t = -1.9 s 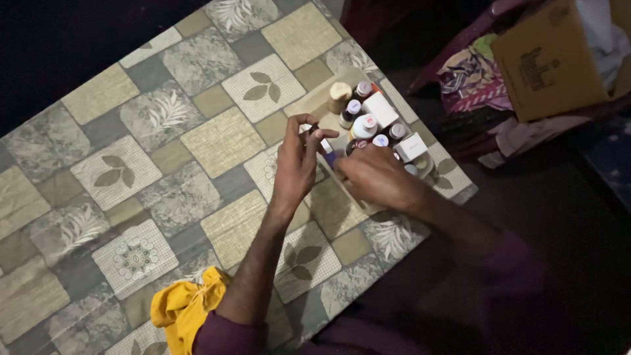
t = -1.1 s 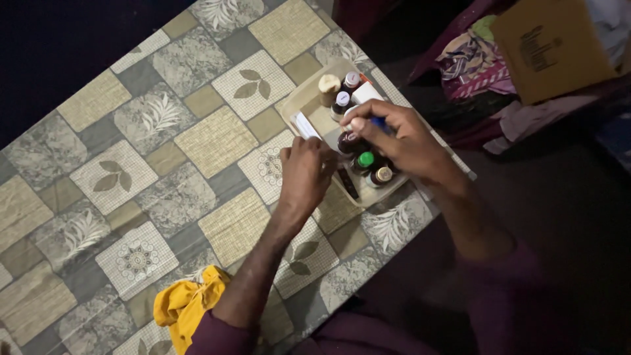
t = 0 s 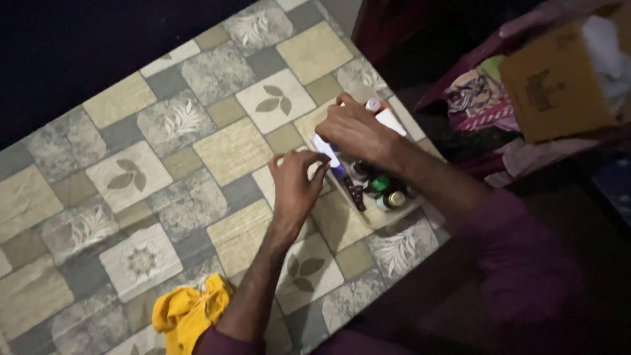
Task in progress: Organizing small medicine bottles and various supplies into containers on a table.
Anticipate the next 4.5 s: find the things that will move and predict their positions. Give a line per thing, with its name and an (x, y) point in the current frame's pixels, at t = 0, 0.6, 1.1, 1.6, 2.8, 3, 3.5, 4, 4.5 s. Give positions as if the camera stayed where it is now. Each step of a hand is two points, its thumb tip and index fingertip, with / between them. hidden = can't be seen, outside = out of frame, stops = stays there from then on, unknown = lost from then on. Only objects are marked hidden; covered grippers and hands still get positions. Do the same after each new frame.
white and purple tube: (329, 156) (329, 153) (313, 154) (295, 155) hidden hidden hidden hidden hidden
small blue-capped bottle: hidden (345, 153) (329, 154) (309, 155) hidden hidden hidden hidden hidden
left hand: (327, 167)/(326, 161) (339, 184)/(333, 173) (345, 155)/(335, 147) (307, 177)/(313, 164) outside outside outside outside outside
right hand: (329, 136)/(331, 137) (340, 138)/(339, 143) (356, 142)/(344, 133) (338, 209)/(336, 206) outside outside outside outside outside

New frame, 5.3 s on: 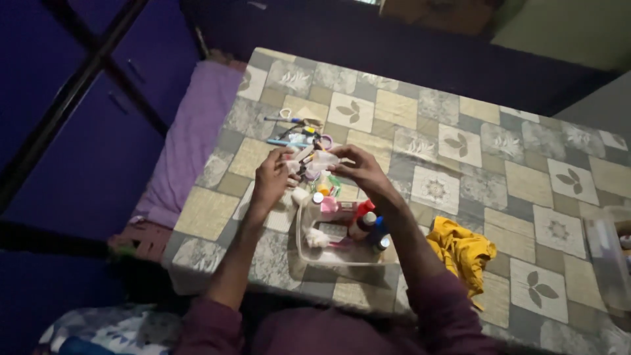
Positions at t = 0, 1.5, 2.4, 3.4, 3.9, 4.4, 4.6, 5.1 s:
translucent measuring cup: (324, 160) (359, 189) (361, 196) (355, 203) (351, 220) (350, 231) (360, 247) (365, 260)
cream plastic scoop: (253, 216) (253, 216) (253, 216) (264, 201) (346, 218) (346, 230) (354, 248) (360, 259)
left hand: (287, 166)/(292, 151) (293, 178)/(299, 175) (359, 188)/(367, 178) (271, 209)/(263, 195) (340, 216)/(344, 203) (342, 215)/(345, 211) (331, 213)/(330, 210) (322, 224)/(321, 217)
right hand: (333, 168)/(331, 156) (352, 208)/(365, 178) (355, 212)/(367, 188) (353, 219)/(367, 192) (350, 233)/(360, 209) (341, 247)/(351, 219) (352, 261)/(362, 235) (362, 272)/(366, 249)

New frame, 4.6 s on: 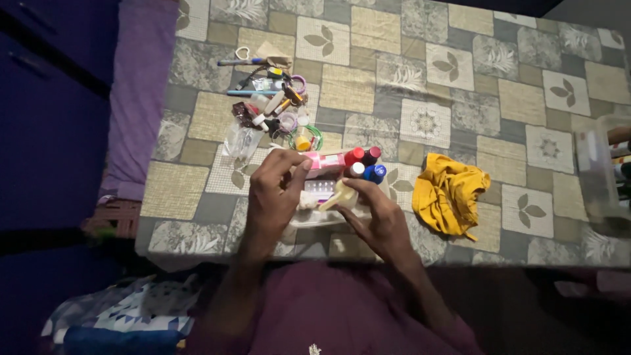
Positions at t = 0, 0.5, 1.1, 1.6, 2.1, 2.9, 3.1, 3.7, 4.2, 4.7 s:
white bottle cap: (259, 120) (259, 120) (259, 120) (257, 113) (249, 110) (403, 134) (403, 145) (362, 179) (331, 186) hidden
black bottle cap: (272, 125) (272, 125) (272, 125) (281, 99) (288, 80) (386, 124) (382, 131) (366, 175) (338, 196) (328, 195)
left hand: (310, 164)/(308, 161) (302, 177)/(299, 170) (251, 101)/(252, 97) (264, 116)/(248, 114) (255, 119)/(248, 109) (375, 147)/(372, 120) (372, 156)/(368, 128) (343, 192)/(341, 167) (328, 200)/(321, 181) (312, 198)/(314, 185)
right hand: (340, 209)/(348, 181) (352, 217)/(354, 193) (354, 180)/(354, 168) (278, 114)/(272, 110) (285, 80)/(279, 72) (399, 135)/(391, 125) (389, 147)/(384, 133) (369, 185)/(369, 179) (343, 204)/(350, 198) (336, 201)/(339, 193)

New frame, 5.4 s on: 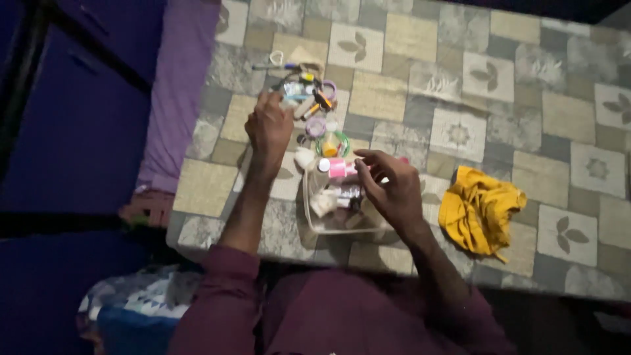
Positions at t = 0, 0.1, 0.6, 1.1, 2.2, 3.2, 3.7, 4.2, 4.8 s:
small clear dosing cup: (288, 101) (287, 100) (287, 86) (279, 90) (379, 172) (375, 167) (394, 181) (393, 182) (403, 160)
small clear dosing cup: hidden hidden hidden hidden (412, 160) (433, 161) (420, 170) (428, 176) (422, 160)
left hand: (291, 109)/(280, 97) (293, 104)/(280, 91) (283, 86)/(285, 72) (277, 91)/(275, 78) (381, 182)/(383, 159) (364, 168)/(376, 153) (380, 181)/(402, 170) (383, 185)/(397, 172) (404, 165)/(415, 148)
right hand: (357, 165)/(357, 153) (353, 150)/(352, 139) (324, 87)/(308, 82) (302, 89)/(292, 70) (386, 192)/(392, 165) (404, 187)/(420, 165) (393, 197)/(406, 173) (423, 185)/(436, 168) (414, 175)/(429, 152)

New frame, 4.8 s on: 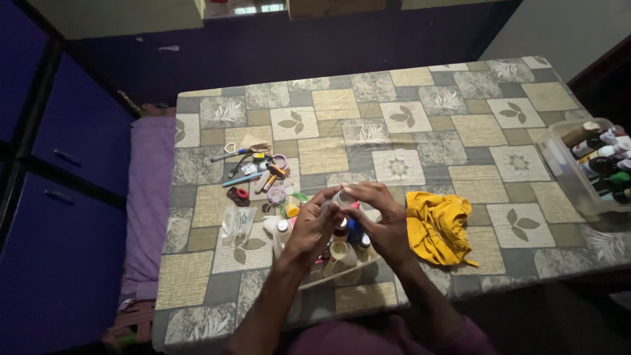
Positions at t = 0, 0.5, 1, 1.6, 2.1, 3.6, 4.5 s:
small clear dosing cup: (337, 202) (335, 207) (333, 213) (319, 221) (313, 231) hidden hidden
small clear dosing cup: (347, 196) (339, 187) (362, 198) (335, 228) (338, 233) hidden hidden
left hand: (338, 205)/(346, 190) (328, 196)/(335, 195) (321, 199)/(333, 202) (323, 225)/(313, 213) (325, 240)/(308, 223) (266, 238)/(269, 238) (272, 194)/(265, 182)
right hand: (346, 211)/(348, 189) (344, 206)/(344, 189) (358, 210)/(381, 171) (331, 240)/(336, 210) (340, 230)/(333, 215) (325, 246)/(325, 239) (302, 193)/(281, 184)

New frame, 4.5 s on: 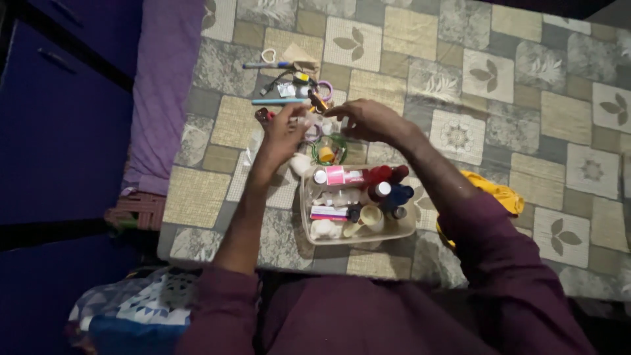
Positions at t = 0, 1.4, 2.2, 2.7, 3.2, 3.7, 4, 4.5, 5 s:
small clear dosing cup: (308, 123) (409, 148) (439, 160) (437, 166) (421, 175) (403, 184) (378, 190) (344, 198) (316, 205)
small clear dosing cup: (329, 126) (442, 168) (439, 157) (437, 163) (427, 177) (406, 185) (381, 191) (345, 198) (316, 205)
left hand: (310, 124)/(306, 107) (384, 148)/(402, 137) (430, 173)/(432, 143) (425, 178)/(432, 147) (416, 183)/(422, 156) (410, 195)/(417, 164) (339, 219)/(343, 193) (330, 218)/(323, 204) (261, 144)/(259, 141)
right hand: (345, 132)/(324, 115) (445, 174)/(433, 155) (427, 175)/(439, 144) (425, 177)/(444, 152) (424, 191)/(434, 165) (398, 195)/(411, 172) (411, 188)/(412, 176) (397, 191)/(396, 180) (401, 192)/(400, 183)

